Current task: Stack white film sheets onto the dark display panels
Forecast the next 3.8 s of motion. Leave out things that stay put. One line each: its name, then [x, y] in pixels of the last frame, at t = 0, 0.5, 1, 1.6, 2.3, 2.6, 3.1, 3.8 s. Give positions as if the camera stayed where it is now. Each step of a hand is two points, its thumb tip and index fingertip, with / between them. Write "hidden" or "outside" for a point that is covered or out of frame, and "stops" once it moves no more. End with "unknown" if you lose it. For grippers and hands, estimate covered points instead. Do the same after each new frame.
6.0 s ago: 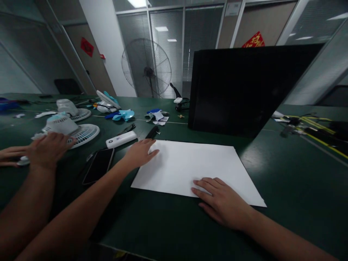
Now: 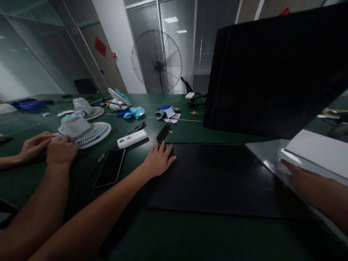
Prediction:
translucent film sheet: hidden hidden outside [213, 174] stops
translucent film sheet: hidden hidden hidden outside outside outside outside [307, 198]

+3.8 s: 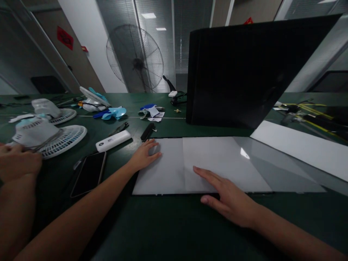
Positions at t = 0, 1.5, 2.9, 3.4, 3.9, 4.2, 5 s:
opaque white film sheet: [303, 147] [303, 147] [303, 147] [303, 147] [303, 147] [303, 147] [294, 155]
translucent film sheet: [245, 164] [156, 169] [156, 169] [156, 169] hidden hidden hidden
translucent film sheet: hidden [324, 178] [240, 168] [228, 166] [209, 165] [197, 165] [198, 164]
left hand: [160, 154]/[158, 144] [158, 150]/[159, 146] [156, 150]/[157, 143] [158, 150]/[157, 143] [156, 154]/[156, 143] [149, 155]/[156, 143] [156, 152]/[157, 144]
right hand: [202, 195]/[196, 169] [261, 150]/[268, 149] [208, 185]/[207, 158] [225, 172]/[219, 160] [214, 173]/[211, 158] [223, 167]/[223, 156] [267, 150]/[280, 146]

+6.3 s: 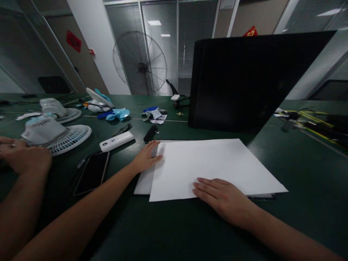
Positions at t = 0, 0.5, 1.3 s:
opaque white film sheet: [209, 167] [199, 166] [202, 166]
left hand: [161, 155]/[160, 143] [155, 152]/[159, 144] [158, 155]/[162, 147]
right hand: [210, 200]/[192, 192] [231, 164]/[242, 155] unknown

